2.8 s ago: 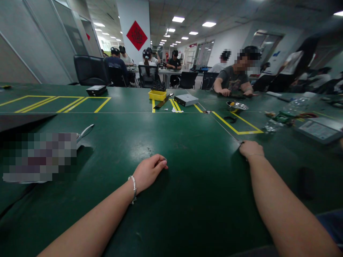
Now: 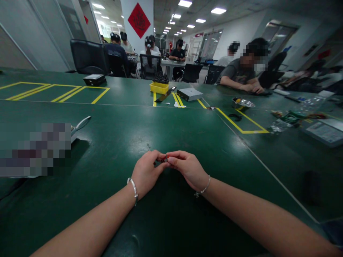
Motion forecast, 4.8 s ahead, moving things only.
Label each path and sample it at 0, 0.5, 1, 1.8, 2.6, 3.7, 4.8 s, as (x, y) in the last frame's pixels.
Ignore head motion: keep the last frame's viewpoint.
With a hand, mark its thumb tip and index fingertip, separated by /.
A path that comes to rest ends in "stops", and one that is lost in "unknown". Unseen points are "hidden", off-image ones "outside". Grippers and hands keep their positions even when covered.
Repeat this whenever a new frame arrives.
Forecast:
small black USB flash drive: (163, 160) (251, 143) hidden hidden hidden (162, 158) (162, 153)
left hand: (169, 155)/(167, 152) (165, 152)/(165, 148) (163, 150)/(164, 146) (166, 154)/(168, 148) (166, 155)/(169, 150) (166, 153)/(167, 149) (162, 146)/(166, 148)
right hand: (171, 154)/(168, 149) (256, 131)/(253, 133) (239, 123)/(240, 118) unknown

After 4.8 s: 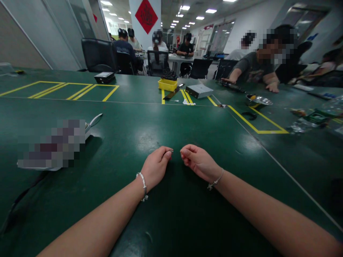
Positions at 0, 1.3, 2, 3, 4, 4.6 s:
small black USB flash drive: (171, 151) (171, 152) (163, 149) hidden hidden (271, 145)
small red-orange USB cap: (182, 153) (177, 152) hidden hidden hidden (277, 146)
left hand: (172, 145)/(176, 146) (177, 147)/(177, 143) (170, 141)/(171, 141) (178, 150)/(178, 156) (175, 147)/(178, 147) (179, 153)/(183, 143)
right hand: (184, 145)/(185, 146) (180, 145)/(178, 141) (174, 153)/(170, 137) (178, 155)/(173, 152) unknown

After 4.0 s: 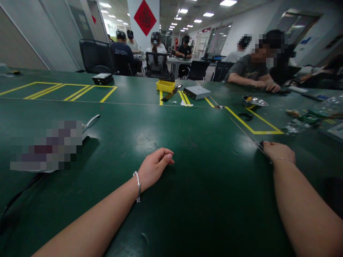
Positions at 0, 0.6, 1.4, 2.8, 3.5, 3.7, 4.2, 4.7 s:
small black USB flash drive: hidden (267, 145) (256, 143) hidden hidden (167, 157) (168, 157) (164, 158)
small red-orange USB cap: hidden (272, 146) hidden hidden hidden (213, 137) (200, 145) (177, 158)
left hand: (173, 148)/(176, 148) (177, 154)/(181, 144) (177, 154)/(181, 149) (173, 146)/(174, 151) (174, 148)/(175, 149) (175, 152)/(174, 146) (176, 150)/(174, 149) (173, 154)/(173, 147)

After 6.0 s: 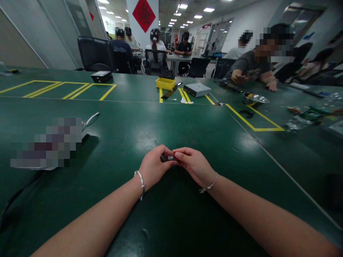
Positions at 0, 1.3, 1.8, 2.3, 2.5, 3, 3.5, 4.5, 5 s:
small black USB flash drive: (168, 158) (198, 135) (264, 146) (266, 147) (268, 148) hidden hidden hidden (172, 158)
small red-orange USB cap: (174, 156) hidden hidden hidden (271, 147) (271, 147) (271, 147) (271, 147) (230, 148)
left hand: (177, 154)/(173, 149) (177, 153)/(174, 141) (176, 159)/(178, 154) (175, 157)/(178, 153) (174, 153)/(176, 153) (174, 156)/(176, 154) (174, 156)/(177, 154) (172, 147)/(174, 148) (175, 150)/(175, 151)
right hand: (178, 147)/(177, 145) (206, 126)/(204, 125) (270, 137)/(266, 140) (246, 125)/(243, 121) (184, 147)/(177, 139) (258, 134)/(256, 126) (259, 132)/(256, 130) (173, 156)/(162, 148) (245, 129)/(249, 129)

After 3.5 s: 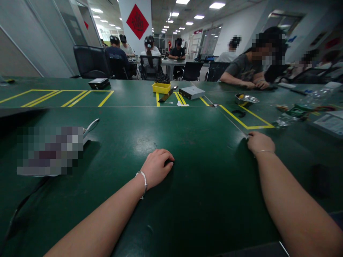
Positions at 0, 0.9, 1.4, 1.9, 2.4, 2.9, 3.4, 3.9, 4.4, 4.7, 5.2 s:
small black USB flash drive: hidden hidden (172, 158) (173, 159) (172, 157) (166, 155) (167, 155) (165, 154) (166, 156) stops
small red-orange USB cap: (255, 141) (255, 141) (223, 144) (197, 146) (176, 148) (174, 152) (171, 152) (169, 152) stops
left hand: (174, 155)/(176, 154) (171, 147)/(173, 149) (174, 150)/(175, 151) (174, 150)/(175, 152) (174, 150)/(174, 151) (172, 151)/(173, 146) (172, 149)/(172, 147) (170, 148)/(168, 149) (170, 150)/(170, 149) stops
right hand: (251, 129)/(249, 128) (173, 155)/(162, 149) (239, 128)/(242, 127) (240, 128)/(236, 128) (181, 144)/(181, 140) (179, 142)/(176, 142) (175, 146)/(172, 142) (173, 147)/(169, 142) (173, 147)/(173, 144) (175, 145)/(173, 145) (174, 144)/(174, 147)

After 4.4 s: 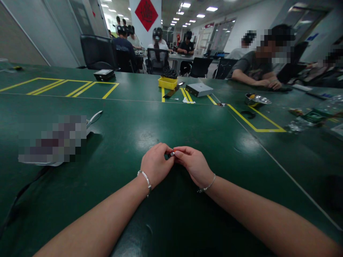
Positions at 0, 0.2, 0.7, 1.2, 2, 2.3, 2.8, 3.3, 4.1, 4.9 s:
small black USB flash drive: (169, 155) (169, 155) (171, 155) (168, 153) (248, 136) (261, 145) (260, 144) (260, 144) hidden hidden
small red-orange USB cap: (174, 152) (174, 152) (173, 152) (172, 153) hidden hidden (262, 144) stops
left hand: (173, 148)/(173, 147) (174, 148)/(174, 147) (174, 149)/(175, 149) (172, 147)/(171, 147) (176, 153)/(177, 147) (175, 152)/(176, 147) (175, 149)/(177, 138) (174, 151)/(176, 139) (175, 152)/(178, 142) (175, 148)/(178, 146)
right hand: (177, 146)/(176, 142) (178, 144)/(177, 144) (178, 143)/(177, 145) (177, 146)/(172, 142) (253, 126)/(251, 126) (265, 135)/(260, 137) (195, 137)/(189, 129) (226, 129)/(219, 123) (257, 134)/(254, 131) (176, 152)/(165, 144)

